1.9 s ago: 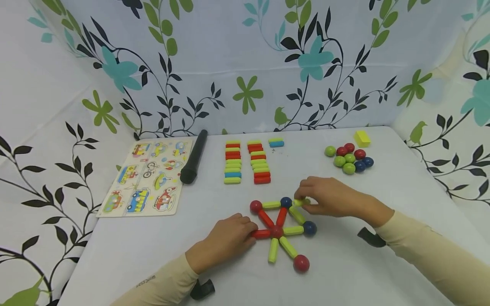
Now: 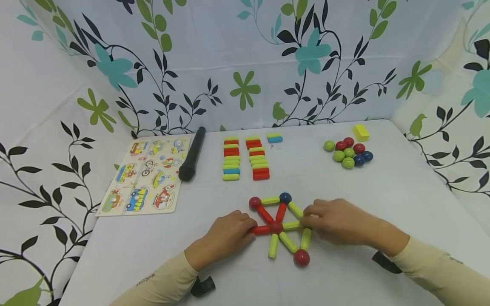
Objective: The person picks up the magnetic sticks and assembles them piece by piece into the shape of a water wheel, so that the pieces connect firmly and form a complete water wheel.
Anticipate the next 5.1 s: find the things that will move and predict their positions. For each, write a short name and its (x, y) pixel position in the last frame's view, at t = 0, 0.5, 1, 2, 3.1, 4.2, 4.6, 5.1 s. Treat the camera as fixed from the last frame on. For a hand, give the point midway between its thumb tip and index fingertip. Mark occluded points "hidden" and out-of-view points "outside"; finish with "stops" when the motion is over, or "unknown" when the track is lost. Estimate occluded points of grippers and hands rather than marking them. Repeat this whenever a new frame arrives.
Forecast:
green magnetic ball: (329, 146) (329, 146) (325, 149) (250, 220) (242, 232) stops
left hand: (252, 232) (250, 232) (248, 233) (236, 226) (229, 222) (244, 233) stops
right hand: (305, 221) (330, 144) (319, 147) (247, 223) (260, 201) (324, 151) (281, 146) (272, 142)

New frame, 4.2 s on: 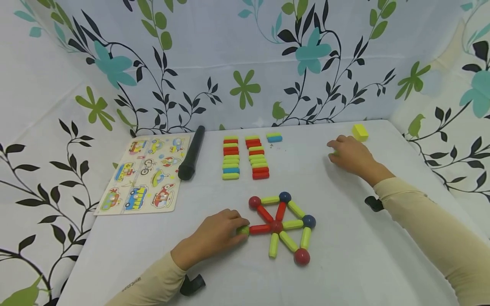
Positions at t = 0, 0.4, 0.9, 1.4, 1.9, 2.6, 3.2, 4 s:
light blue magnetic stick: (275, 139) (275, 139) (273, 140) (273, 140) (274, 143) (252, 173) (245, 218) (250, 215)
right hand: (324, 151) (281, 145) (272, 141) (273, 142) (273, 145) (250, 176) (244, 217) (254, 185)

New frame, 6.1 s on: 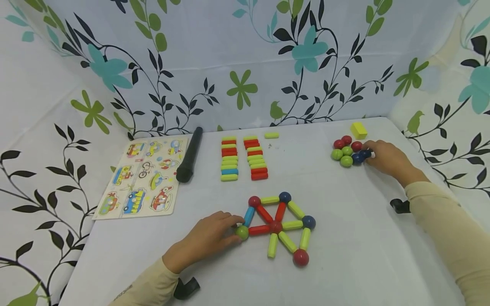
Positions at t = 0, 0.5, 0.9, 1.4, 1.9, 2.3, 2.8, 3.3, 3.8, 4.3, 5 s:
dark blue magnetic ball: (366, 154) (369, 156) (283, 246) (277, 253) (270, 259) (266, 264) stops
lime green magnetic stick: (272, 135) (272, 135) (272, 135) (272, 135) (272, 135) (272, 135) (272, 135) (268, 136) (277, 148) (282, 239) (278, 266)
right hand: (361, 155) (360, 158) (279, 245) (265, 272) (261, 270) (266, 251) (284, 150) (266, 137) (275, 149) (279, 239) (275, 268)

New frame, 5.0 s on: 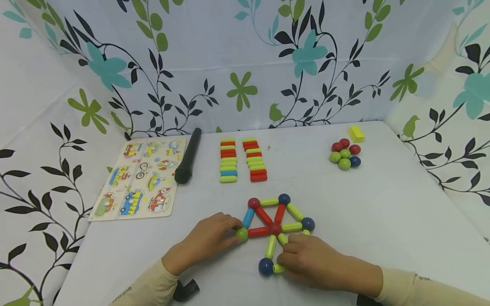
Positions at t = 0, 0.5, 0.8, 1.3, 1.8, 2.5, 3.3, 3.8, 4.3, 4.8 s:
red magnetic stick: (259, 178) (259, 178) (259, 178) (259, 178) (259, 178) (259, 178) (264, 178) (264, 184) (265, 212) (256, 256)
left hand: (238, 235) (238, 235) (238, 235) (238, 236) (238, 236) (234, 214) (257, 182) (257, 185) (259, 212) (249, 253)
right hand: (276, 270) (276, 269) (275, 268) (275, 265) (278, 263) (281, 259) (300, 257) stops

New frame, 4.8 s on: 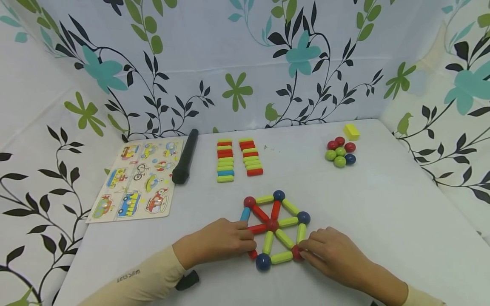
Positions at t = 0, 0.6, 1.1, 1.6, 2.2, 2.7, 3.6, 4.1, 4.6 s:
left hand: (246, 251) (246, 249) (247, 249) (248, 249) (248, 247) (246, 249) (244, 230) (240, 225) (240, 226)
right hand: (295, 254) (268, 262) (260, 262) (261, 264) (259, 262) (258, 261) (296, 216) stops

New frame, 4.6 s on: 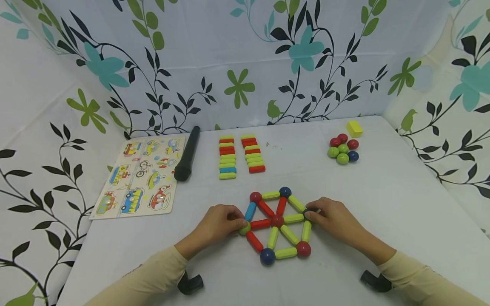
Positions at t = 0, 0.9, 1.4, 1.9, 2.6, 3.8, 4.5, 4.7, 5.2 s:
lime green magnetic stick: (227, 176) (227, 176) (227, 176) (227, 176) (229, 176) (278, 213) stops
left hand: (243, 223) (240, 223) (241, 224) (232, 197) (222, 178) (274, 217) (249, 223) (245, 226) (245, 229)
right hand: (302, 212) (304, 212) (304, 214) (309, 208) (310, 213) (307, 216) (307, 215) (310, 206) (339, 159)

